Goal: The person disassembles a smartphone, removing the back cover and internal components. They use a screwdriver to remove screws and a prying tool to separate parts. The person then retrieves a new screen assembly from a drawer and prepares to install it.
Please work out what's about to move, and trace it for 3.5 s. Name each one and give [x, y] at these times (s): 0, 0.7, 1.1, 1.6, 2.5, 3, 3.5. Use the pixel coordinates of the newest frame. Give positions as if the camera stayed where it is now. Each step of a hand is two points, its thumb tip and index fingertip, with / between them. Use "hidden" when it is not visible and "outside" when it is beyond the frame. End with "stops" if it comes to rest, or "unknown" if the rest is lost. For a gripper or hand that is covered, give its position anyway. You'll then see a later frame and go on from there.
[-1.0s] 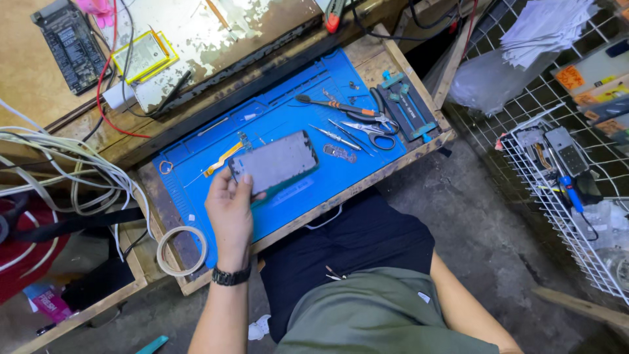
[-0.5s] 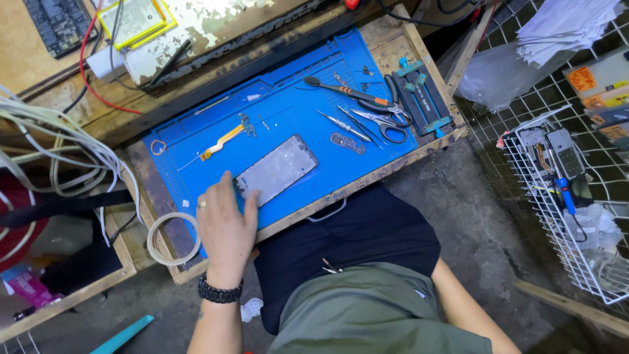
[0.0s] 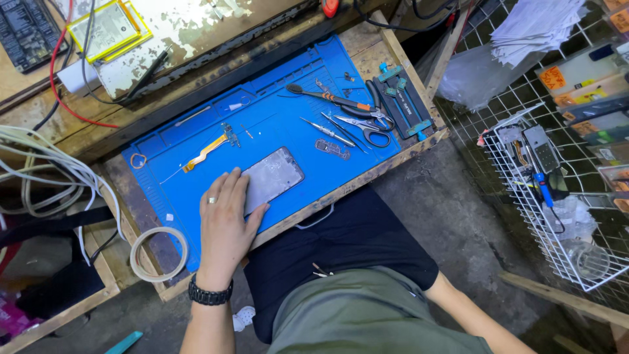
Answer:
smartphone with exposed gray panel: [267, 180] [251, 182] [250, 174] stops
dark metal tweezers: [344, 132] [344, 132] [341, 126] [321, 153] [327, 161] [295, 172] [269, 179]
silver pointed precision tool: [328, 132] [328, 132] [303, 145] [261, 137] stops
left hand: [266, 207]/[245, 176] [266, 212]/[258, 191] [262, 206]/[259, 185] [265, 204]/[260, 184] [266, 205]/[261, 185] [268, 205]/[263, 186] [269, 210]/[263, 191]
right hand: [406, 267]/[399, 251] [342, 141]/[333, 123] [338, 134]/[336, 124] [292, 153]/[294, 144] [294, 155]/[297, 152] [263, 172]/[262, 166] [235, 183]/[234, 178]

